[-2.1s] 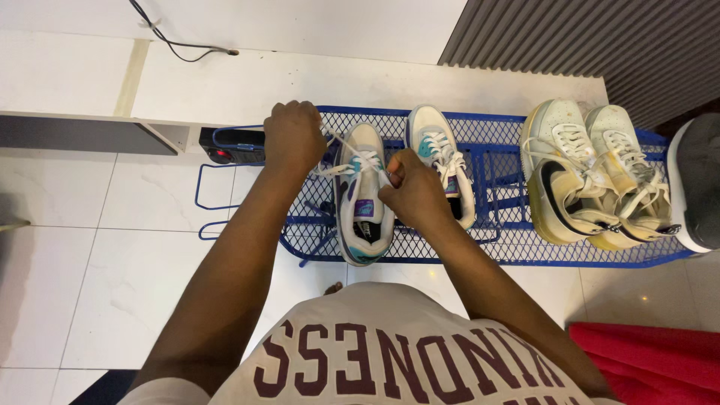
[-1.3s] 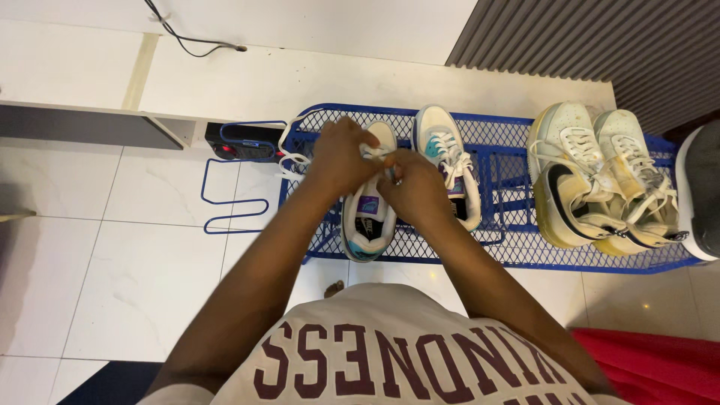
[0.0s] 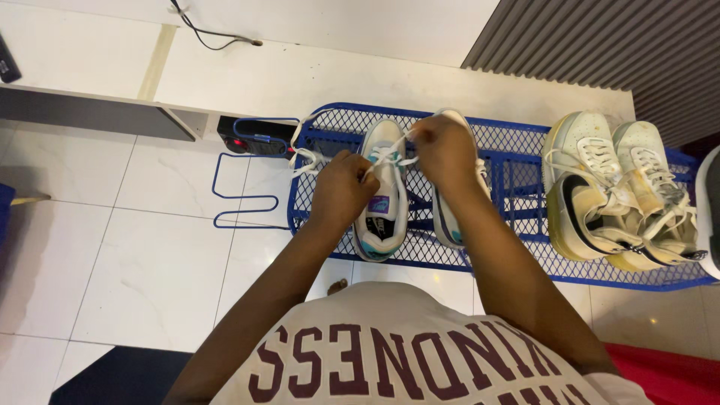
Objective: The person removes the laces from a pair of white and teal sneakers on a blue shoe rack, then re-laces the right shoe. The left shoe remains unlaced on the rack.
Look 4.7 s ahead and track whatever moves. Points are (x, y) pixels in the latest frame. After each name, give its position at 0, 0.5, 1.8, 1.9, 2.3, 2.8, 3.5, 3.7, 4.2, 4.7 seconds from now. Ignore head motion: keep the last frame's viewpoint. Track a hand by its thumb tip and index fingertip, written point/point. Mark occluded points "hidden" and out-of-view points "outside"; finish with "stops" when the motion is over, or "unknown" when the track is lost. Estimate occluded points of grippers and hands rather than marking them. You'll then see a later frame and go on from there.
white shoelace: (385, 158) (381, 164) (389, 156) (389, 163) (391, 148) (384, 158) (388, 156) (388, 158) (390, 159) (401, 153)
left hand: (373, 179)/(368, 173) (375, 180)/(368, 173) (381, 180)/(372, 171) (384, 172)/(377, 160) (389, 148)/(381, 151) (377, 164)/(370, 157) (375, 164)/(372, 161) (382, 164)/(378, 160) (379, 163)/(375, 158) (386, 168)/(391, 160)
right hand: (418, 135)/(415, 133) (397, 160)/(394, 155) (395, 141)/(397, 147) (398, 159)/(406, 165) (394, 157)/(393, 155) (393, 161)/(399, 168) (392, 159)/(398, 152) (388, 164)/(393, 162) (394, 164)/(396, 158) (408, 157)/(412, 138)

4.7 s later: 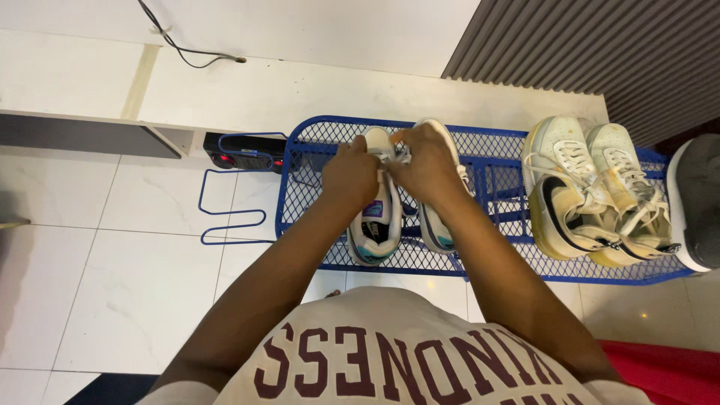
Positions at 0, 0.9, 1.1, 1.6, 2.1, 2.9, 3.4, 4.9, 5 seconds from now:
white shoelace: (385, 161) (374, 164) (387, 172) (320, 162) (325, 154) (286, 160) (305, 161) (360, 151) (365, 143)
left hand: (372, 176)/(376, 168) (358, 162)/(361, 136) (374, 170)/(369, 167) (379, 177)/(379, 166) (264, 119)/(252, 108) (353, 142)/(348, 124) (387, 166)/(383, 162) (377, 160)/(372, 145) (374, 157)/(376, 148)
right hand: (392, 165)/(395, 146) (383, 182)/(385, 164) (384, 184)/(392, 164) (384, 185)/(394, 162) (389, 185)/(398, 160) (388, 178)/(398, 154) (392, 169)/(399, 157) (368, 145)/(362, 142) (375, 145)/(367, 139)

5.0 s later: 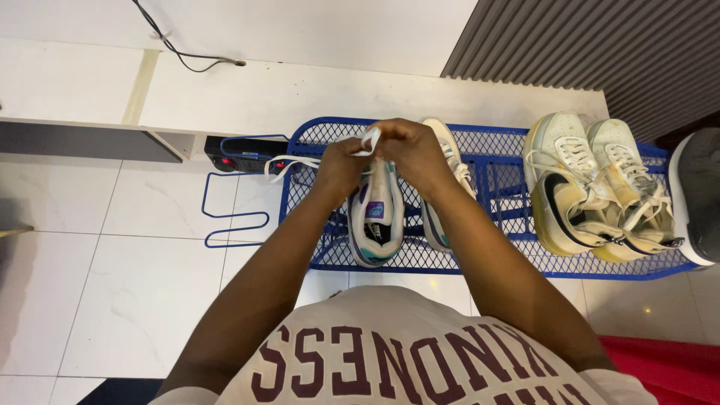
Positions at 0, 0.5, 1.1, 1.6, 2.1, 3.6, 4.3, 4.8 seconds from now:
white shoelace: (367, 144) (371, 145) (334, 149) (342, 161) (341, 160) (346, 163) (353, 162) (345, 155)
left hand: (376, 158)/(378, 149) (389, 167)/(379, 167) (358, 145)/(351, 153) (393, 192)/(378, 178) (360, 178)/(349, 165) (363, 171)/(349, 163) (361, 171)/(347, 161) (365, 173)/(365, 150)
right hand: (378, 145)/(369, 139) (384, 139)/(377, 134) (391, 171)/(385, 157) (394, 153)/(395, 153) (388, 165)/(389, 169) (376, 171)/(378, 165) (389, 165)/(398, 172) (395, 147)/(396, 148)

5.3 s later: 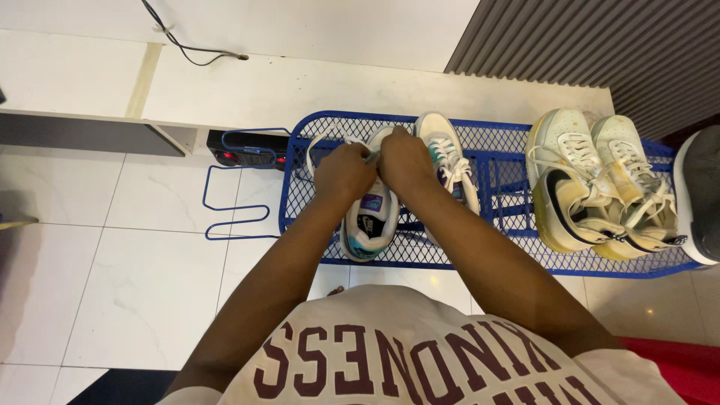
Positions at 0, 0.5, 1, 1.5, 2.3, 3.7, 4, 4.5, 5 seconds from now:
white and teal sneaker: (372, 196) (373, 196) (374, 192) (376, 194) (369, 197) (371, 201) (375, 199) (374, 209) (371, 213)
white shoelace: (351, 143) (371, 154) (358, 182) (378, 177) (378, 182) (396, 161) (401, 175) (391, 171) (390, 180)
left hand: (373, 161)/(367, 158) (364, 165)/(365, 155) (386, 196)/(377, 164) (386, 202)/(381, 181) (399, 156)/(401, 140) (399, 167)/(399, 147) (401, 159)/(400, 155) (402, 172)/(403, 128) (403, 170)/(394, 145)
right hand: (384, 161)/(390, 155) (392, 164)/(385, 162) (367, 191)/(362, 197) (378, 188)/(388, 189) (386, 158)/(385, 151) (389, 133)/(378, 140) (395, 144)/(379, 159) (402, 164)/(394, 151) (396, 165)/(388, 153)

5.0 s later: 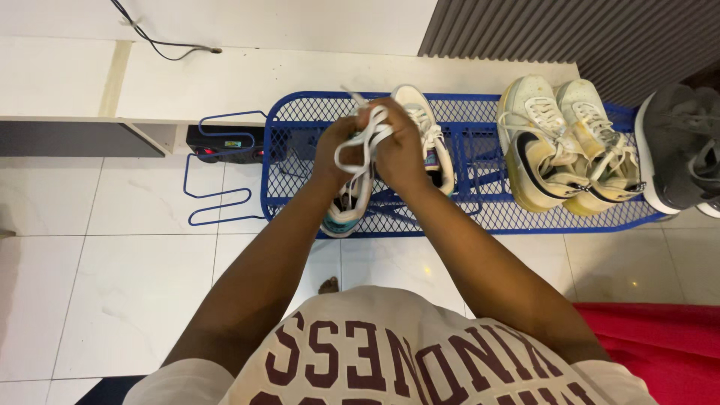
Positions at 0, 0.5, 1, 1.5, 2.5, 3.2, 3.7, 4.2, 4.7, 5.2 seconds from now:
white and teal sneaker: (351, 178) (360, 171) (356, 177) (356, 177) (356, 177) (356, 177) (356, 177) (350, 171) (356, 165) (365, 165)
white shoelace: (366, 142) (377, 151) (358, 237) (389, 250) (369, 213) (329, 176) (303, 183) (285, 165) (314, 137) (303, 155)
left hand: (379, 135)/(369, 111) (374, 157)/(356, 128) (339, 244)/(361, 246) (378, 261)/(364, 249) (372, 236)/(372, 231) (295, 155)/(316, 166) (300, 150)/(277, 135) (260, 103)/(267, 132) (326, 138)/(308, 132) (349, 155)/(359, 134)
right hand: (371, 126)/(362, 114) (388, 121)/(368, 120) (395, 194)/(399, 185) (409, 249)/(407, 242) (372, 198)/(364, 193) (380, 127)/(372, 132) (332, 171)/(329, 167) (359, 159)/(364, 135) (379, 165)/(372, 140) (448, 158)/(453, 129)

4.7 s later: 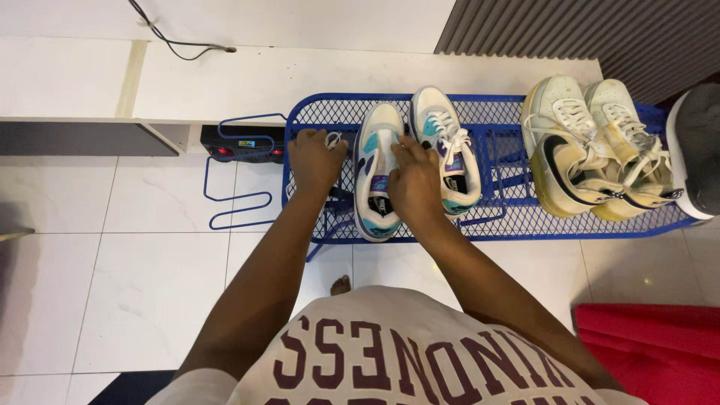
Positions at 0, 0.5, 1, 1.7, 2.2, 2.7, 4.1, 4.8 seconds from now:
white and teal sneaker: (379, 172) (388, 172) (414, 160) (470, 170) stops
white shoelace: (333, 142) (324, 162) stops
white and teal sneaker: (448, 151) (447, 153) (491, 164) (603, 173) stops
left hand: (344, 142)/(326, 137) (370, 160)/(379, 138) (387, 141)/(392, 109) (483, 158)/(474, 164) (487, 151)/(478, 155) (477, 175)/(483, 152) (490, 155)/(486, 143) (472, 153)/(474, 153)
right hand: (401, 171)/(394, 146) (471, 164)/(476, 133) (478, 168)/(484, 149) (500, 161)/(500, 164) (498, 172)/(503, 162) (497, 140)/(496, 151) (488, 155)/(495, 155) (483, 165)/(485, 160)

